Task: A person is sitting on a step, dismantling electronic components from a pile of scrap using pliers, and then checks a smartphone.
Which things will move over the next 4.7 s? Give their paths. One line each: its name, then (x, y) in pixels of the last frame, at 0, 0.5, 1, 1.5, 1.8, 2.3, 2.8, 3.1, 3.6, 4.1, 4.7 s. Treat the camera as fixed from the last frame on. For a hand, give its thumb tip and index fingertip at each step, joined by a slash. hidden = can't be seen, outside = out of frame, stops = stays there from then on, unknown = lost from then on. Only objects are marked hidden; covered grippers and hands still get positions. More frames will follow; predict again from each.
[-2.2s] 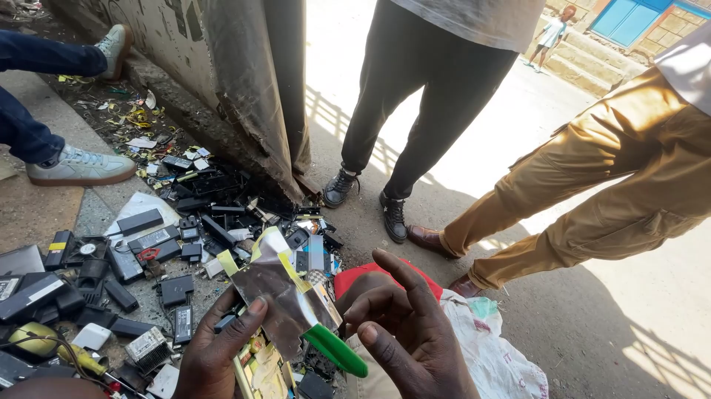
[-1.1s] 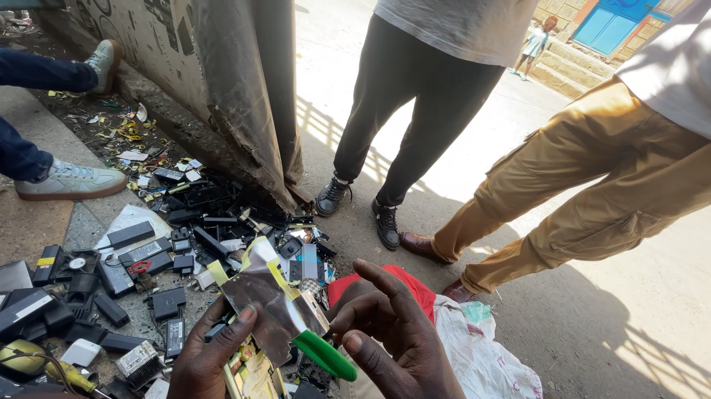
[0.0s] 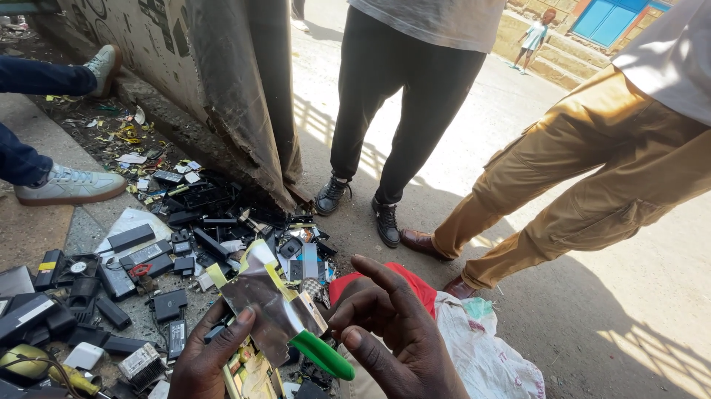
left hand: (249, 311)/(249, 283) (250, 311)/(247, 286) (250, 309)/(240, 292) (250, 310)/(249, 290) (252, 314)/(235, 303) (250, 313)/(236, 298) (259, 309)/(235, 287) (250, 320)/(240, 298) (250, 317)/(245, 296) (256, 328)/(235, 305) (252, 317)/(243, 300)
right hand: (347, 332)/(354, 259) (347, 335)/(353, 261) (435, 302)/(466, 222) (658, 117)/(687, 133) (642, 116)/(666, 128) (585, 141)/(671, 76) (555, 176)/(631, 111) (542, 195)/(611, 127) (538, 193)/(607, 120) (527, 202)/(587, 124) (508, 214)/(561, 132)

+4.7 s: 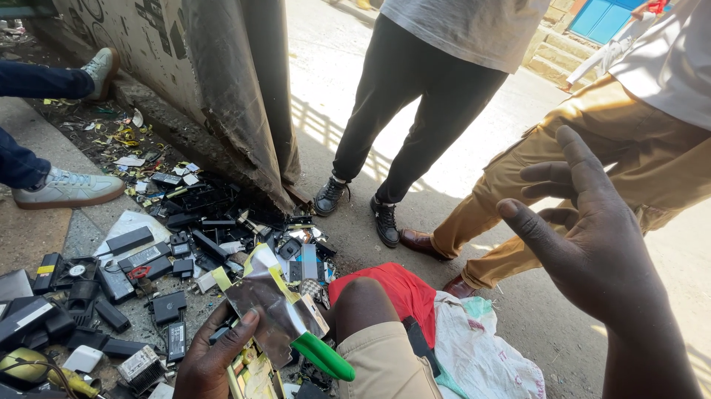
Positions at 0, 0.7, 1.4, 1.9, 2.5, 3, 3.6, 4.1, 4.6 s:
green-handled pliers: (312, 348) (317, 356) (250, 261) (240, 269) (239, 314) (226, 297) (253, 259) (242, 263) (235, 272)
circuit board with yellow tape: (253, 375) outside (146, 355) (117, 369) (145, 355) (166, 316) (213, 297) (187, 277) (163, 279)
silver foil shield with yellow tape: (270, 303) (279, 308) (177, 270) (184, 280) hidden hidden hidden hidden hidden
left hand: (254, 314)/(245, 298) (263, 324)/(272, 298) (156, 284)/(174, 265) (149, 302)/(143, 295) (132, 278)/(180, 288) (86, 267)/(169, 251) (204, 285)/(206, 283) (179, 272)/(179, 269) (192, 278)/(159, 264)
right hand: (506, 209)/(558, 128) (287, 381)/(281, 338) (224, 285)/(221, 269) (219, 293)/(220, 276) (226, 323)/(212, 321) (208, 328)/(207, 303) (233, 290)/(230, 263) (216, 298)/(225, 263) (213, 300)/(214, 281)

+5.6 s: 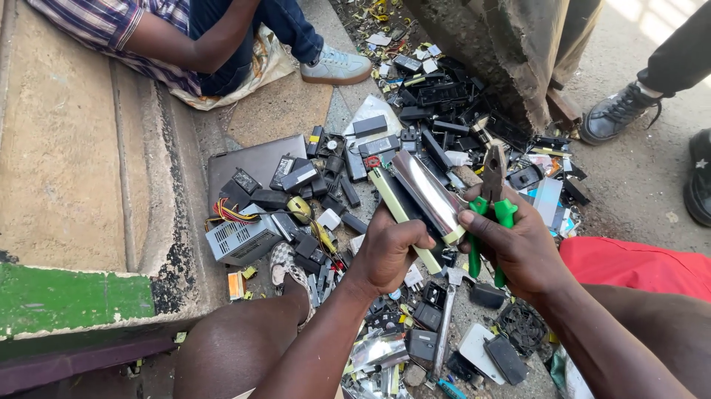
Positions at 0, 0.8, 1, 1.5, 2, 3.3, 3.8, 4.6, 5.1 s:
green-handled pliers: (491, 206) (441, 252) (441, 255) (429, 256) (431, 248) (503, 199) (454, 225) (464, 228) (477, 236)
circuit board with yellow tape: (407, 216) (348, 174) (353, 176) (368, 176) (367, 177) (385, 198) (398, 195) (397, 204) (397, 211)
silver foil shield with yellow tape: (425, 196) (372, 171) (377, 171) (389, 172) (390, 174) (434, 139) (434, 160) (415, 172) (416, 178)
black plastic insulating cover: (409, 211) hidden hidden hidden hidden (389, 198) hidden hidden hidden
left hand: (438, 240)/(432, 193) (369, 169)/(354, 149) (373, 171)/(356, 149) (390, 178)/(361, 146) (388, 180)/(351, 146) (402, 177)/(414, 195) (407, 212)/(398, 169) (370, 219)/(391, 172) (376, 206)/(411, 178)
right hand: (462, 210)/(463, 195) (438, 271)/(456, 261) (433, 273)/(451, 285) (422, 275)/(437, 288) (425, 271)/(432, 261) (526, 206)/(508, 244) (465, 245)/(429, 249) (463, 251)/(441, 238) (480, 253)/(456, 253)

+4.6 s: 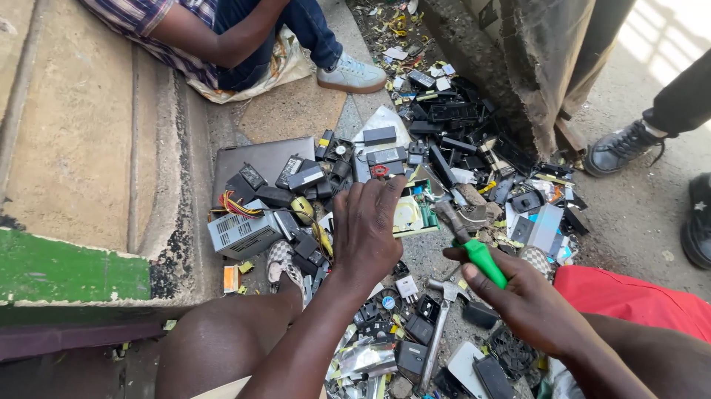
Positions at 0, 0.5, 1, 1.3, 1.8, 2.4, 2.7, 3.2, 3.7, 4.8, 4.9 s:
green-handled pliers: (471, 246) (482, 255) (453, 239) (457, 241) (459, 263) (455, 258) (445, 257) (485, 254) (504, 244) (478, 264) (478, 267)
circuit board with yellow tape: (407, 215) (406, 222) (410, 208) (409, 214) (414, 221) (408, 215) (413, 221) (406, 250) (411, 261) (415, 236) (416, 240)
silver foil shield with yellow tape: (428, 186) (427, 192) (418, 168) (427, 177) (436, 176) (412, 171) (433, 203) hidden hidden (425, 188) (426, 185)
left hand: (377, 228)/(404, 183) (385, 216)/(423, 191) (420, 233)/(393, 167) (426, 242)/(404, 183) (396, 239)/(405, 188) (394, 228)/(385, 179) (424, 250)/(399, 199) (422, 279)/(444, 263) (417, 287)/(448, 302) (376, 234)/(410, 203) (378, 233)/(412, 204)
right hand: (468, 269)/(446, 253) (485, 272)/(459, 270) (450, 257)/(450, 283) (456, 264)/(437, 279) (462, 288)/(432, 276) (443, 267)/(458, 304) (440, 269)/(430, 298) (483, 274)/(493, 307) (507, 254)/(497, 280) (492, 273)/(454, 292) (496, 274)/(461, 300)

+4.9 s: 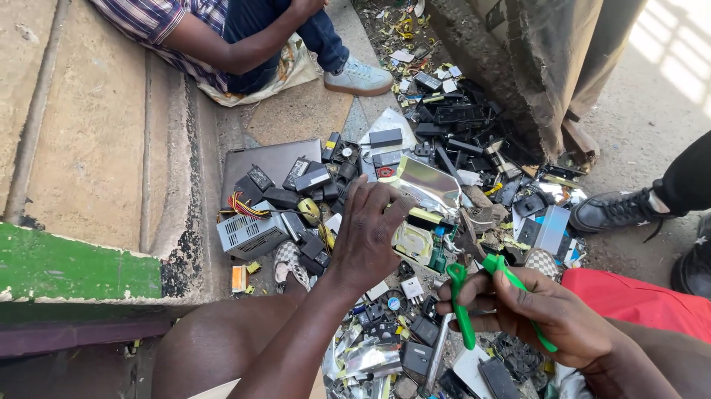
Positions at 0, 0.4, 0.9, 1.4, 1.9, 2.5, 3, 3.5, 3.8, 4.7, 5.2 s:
green-handled pliers: (479, 266) (484, 258) (480, 266) (463, 260) (435, 280) (480, 271) (444, 289) (473, 271) (468, 244) (514, 220) (500, 225)
circuit board with yellow tape: (418, 239) (415, 239) (411, 244) (400, 225) (410, 255) (409, 219) (377, 224) (372, 310) (347, 251) (458, 219) (471, 244)
silver foil shield with yellow tape: (428, 185) (437, 183) (437, 197) (427, 183) (406, 196) (462, 144) (418, 186) (366, 362) stops
black plastic insulating cover: hidden hidden hidden hidden hidden (415, 219) (392, 230) (367, 243) (352, 250) hidden hidden
left hand: (380, 232)/(413, 204) (382, 246)/(412, 206) (373, 241)/(412, 212) (376, 222)/(390, 179) (415, 207)/(439, 236) (410, 192)/(433, 196) (404, 204)/(419, 189) (372, 341)/(371, 279) (335, 190)/(399, 222) (441, 213)/(436, 215) (428, 228)/(446, 222)
right hand: (497, 274)/(462, 299) (478, 278)/(452, 268) (484, 285)/(455, 286) (458, 267)/(466, 301) (429, 292)/(427, 320) (489, 295)/(487, 326) (446, 306)/(437, 328) (464, 292)/(489, 308) (459, 257)/(460, 278) (506, 220)/(482, 223) (503, 244)/(486, 240)

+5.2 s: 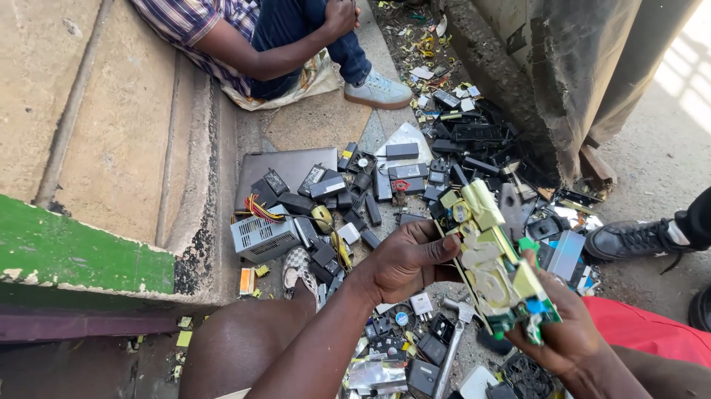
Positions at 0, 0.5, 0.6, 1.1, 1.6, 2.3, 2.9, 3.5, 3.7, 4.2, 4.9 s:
green-handled pliers: (520, 244) (513, 241) (515, 246) (556, 235) (528, 234) (487, 260) (478, 263) outside outside outside hidden
circuit board with yellow tape: (492, 260) (458, 250) (456, 252) (458, 252) (445, 237) (392, 220) (402, 216) outside outside hidden hidden
black plastic insulating cover: hidden (482, 264) (481, 267) (507, 250) (486, 239) (432, 205) (456, 205) outside outside outside hidden
left hand: (453, 241)/(470, 237) (469, 272)/(483, 239) (462, 273)/(483, 240) (453, 270)/(448, 271) (452, 252)/(446, 246) (425, 199)/(409, 224) (436, 207)/(416, 227) outside outside outside outside
right hand: (523, 263)/(505, 258) (489, 271)/(499, 288) (493, 270)/(507, 293) (549, 247)/(527, 234) (506, 254)/(500, 258) (471, 289)/(491, 299) (464, 283)/(481, 298) outside outside outside outside

